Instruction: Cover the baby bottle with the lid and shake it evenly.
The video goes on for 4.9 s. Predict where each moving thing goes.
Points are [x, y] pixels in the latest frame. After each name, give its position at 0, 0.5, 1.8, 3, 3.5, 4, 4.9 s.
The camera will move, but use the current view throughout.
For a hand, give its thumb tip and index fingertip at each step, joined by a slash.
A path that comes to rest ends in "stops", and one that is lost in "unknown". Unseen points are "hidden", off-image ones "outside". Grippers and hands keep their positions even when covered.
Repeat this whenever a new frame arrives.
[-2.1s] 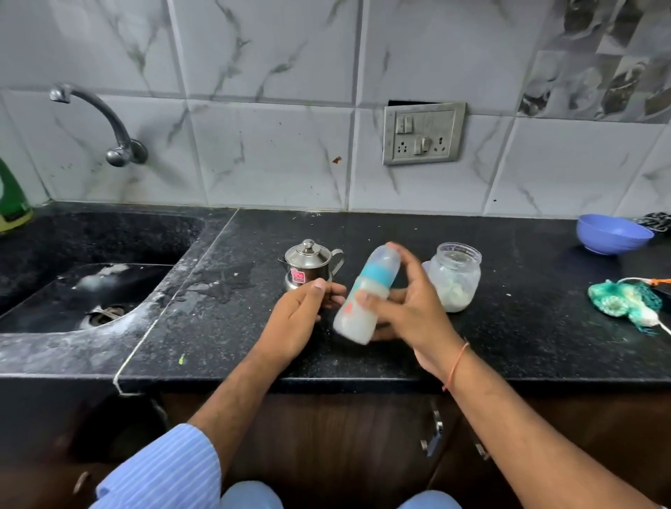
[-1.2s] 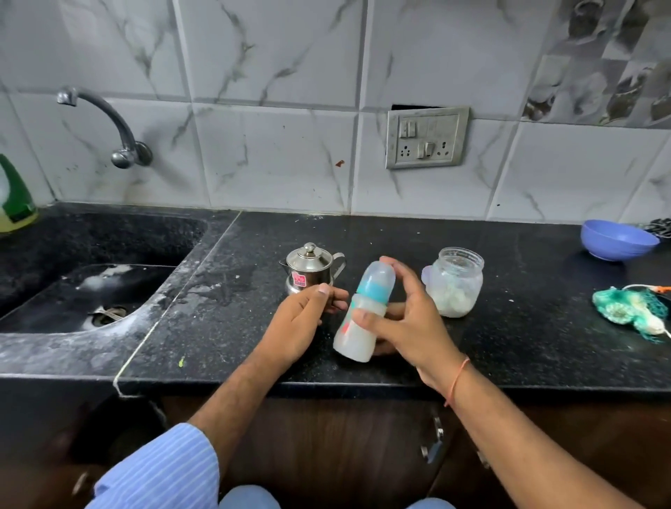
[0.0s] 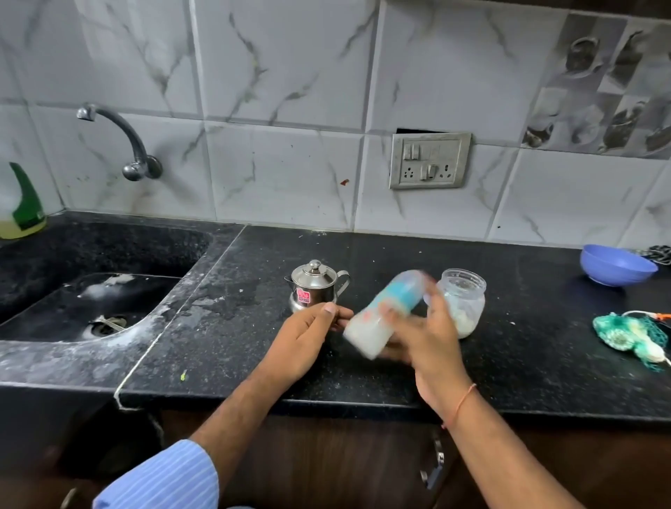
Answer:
baby bottle with blue collar: [385, 314] [415, 302] [388, 312] [379, 309] [366, 311] stops
left hand: [327, 305]/[349, 313] [326, 303]/[348, 312] [344, 312]/[358, 315] [364, 366]/[347, 295] [359, 354]/[358, 312] stops
right hand: [383, 308]/[412, 276] [396, 304]/[423, 281] [375, 314]/[409, 279] [375, 329]/[390, 295] [355, 339]/[375, 299] [499, 269]/[525, 257] [448, 326]/[467, 274]

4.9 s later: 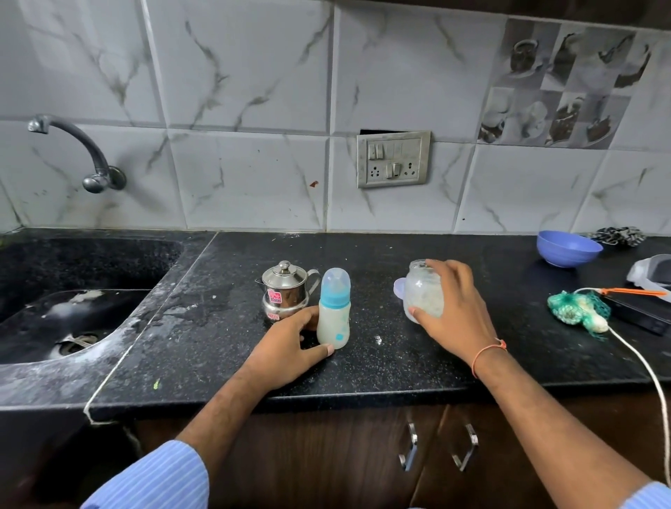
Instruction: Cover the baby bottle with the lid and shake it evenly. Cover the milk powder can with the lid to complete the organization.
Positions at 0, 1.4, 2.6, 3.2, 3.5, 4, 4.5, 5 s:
baby bottle with blue collar: [333, 309] [333, 303] [344, 300] [344, 282] [343, 280] stops
clear milk powder jar: [424, 292] [415, 288] [415, 288] [415, 288] [415, 288] [415, 288] [411, 290] [392, 290]
left hand: [330, 347]/[330, 312] [293, 322]/[317, 304] [272, 313]/[283, 293] [308, 307]/[269, 276] [308, 308]/[269, 276] [304, 306]/[270, 276] stops
right hand: [415, 315]/[429, 264] [337, 304]/[346, 283] [337, 328]/[354, 290] [336, 309]/[348, 279] [336, 307]/[349, 278] [368, 314]/[385, 288] [401, 312]/[426, 275] [388, 318]/[411, 276]

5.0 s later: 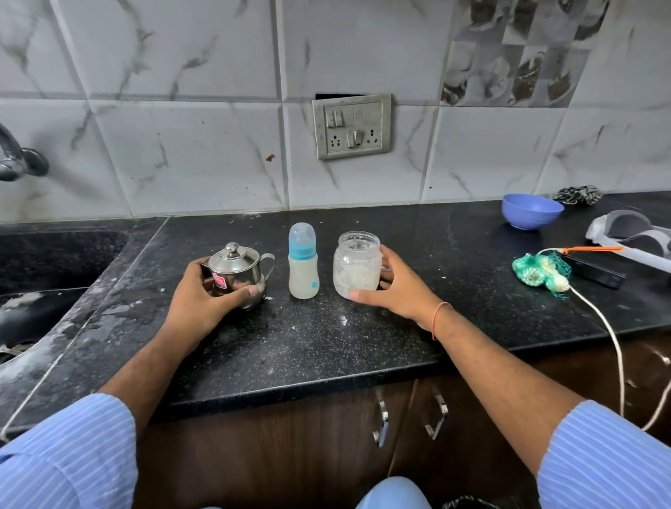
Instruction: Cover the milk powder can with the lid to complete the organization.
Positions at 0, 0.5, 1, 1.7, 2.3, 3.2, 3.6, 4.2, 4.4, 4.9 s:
clear milk powder jar: [356, 267] [356, 268] [356, 268] [356, 268] [356, 268] [319, 302] stops
lavender jar lid: hidden [386, 259] [412, 275] [410, 270] [354, 241] [306, 273] [306, 275] [304, 274] [303, 271] [299, 270]
left hand: [259, 294]/[223, 262] [259, 294]/[228, 256] [260, 293]/[223, 251] [263, 293]/[216, 247] [259, 290]/[213, 246] [329, 333]/[303, 281] stops
right hand: [352, 297]/[376, 250] [383, 277]/[384, 265] [423, 254]/[423, 269] [389, 283]/[405, 249] [344, 255]/[340, 228] [300, 295]/[282, 256] [300, 299]/[276, 267] [292, 296]/[280, 266] [289, 295]/[283, 266] [267, 276]/[318, 265]

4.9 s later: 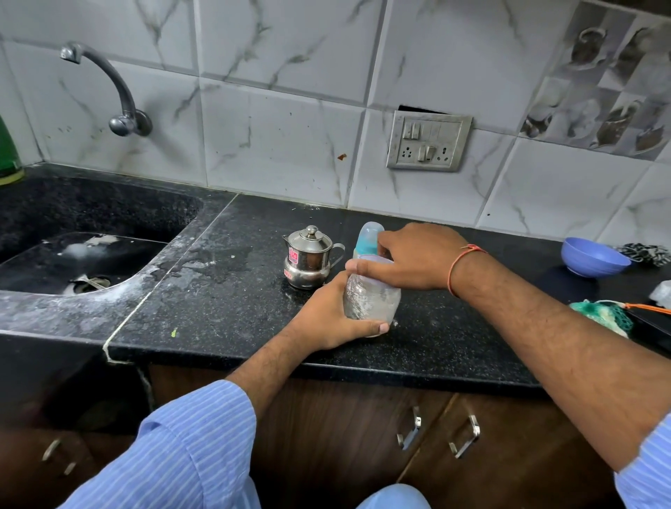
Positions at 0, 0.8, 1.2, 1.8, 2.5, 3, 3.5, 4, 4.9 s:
clear milk powder jar: [371, 298] [371, 299] [372, 299] [372, 299] [360, 302] stops
lavender jar lid: [373, 264] [376, 271] [372, 269] [374, 270] [364, 268] [361, 272] [361, 275] [363, 275] [364, 269]
left hand: [387, 327]/[365, 276] [389, 328]/[363, 276] [384, 327]/[365, 278] [383, 327]/[363, 279] [386, 326]/[366, 279] [383, 325]/[364, 279] [372, 336]/[369, 303] [377, 340]/[368, 295] [381, 327]/[370, 284]
right hand: [349, 263]/[387, 264] [383, 299]/[354, 260] [350, 287]/[383, 263] [355, 291]/[361, 263] [346, 258]/[352, 265] [344, 266]/[341, 270] [339, 272]/[337, 272] [342, 273]/[339, 275] [348, 259]/[353, 264]

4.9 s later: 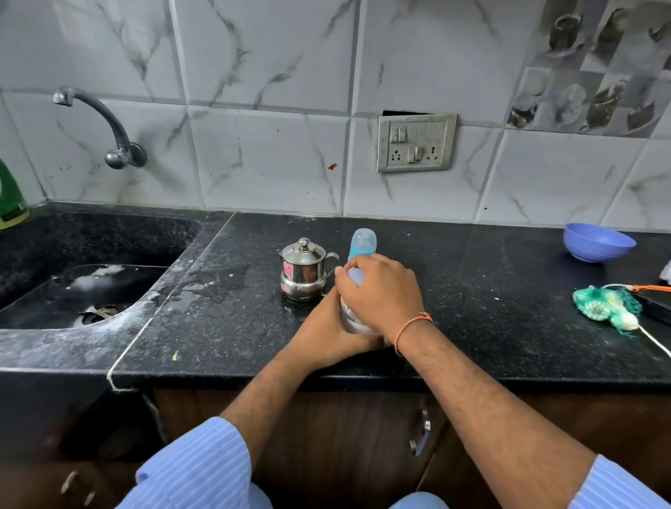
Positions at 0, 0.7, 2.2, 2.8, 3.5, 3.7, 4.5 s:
clear milk powder jar: [355, 313] [354, 315] [365, 311] [365, 314] [389, 312] [415, 293] [413, 276]
lavender jar lid: [356, 276] [352, 282] [361, 281] [360, 286] [394, 281] [422, 264] [420, 250]
left hand: [380, 333]/[366, 290] [388, 339]/[363, 297] [390, 342]/[362, 295] [390, 340]/[362, 293] [371, 338]/[312, 261] [313, 290]/[248, 247] [307, 290]/[278, 258]
right hand: [340, 268]/[346, 273] [327, 285]/[341, 269] [342, 298]/[333, 265] [342, 304]/[349, 281] [375, 304]/[395, 268] [406, 285]/[431, 253] [410, 273]/[427, 241]

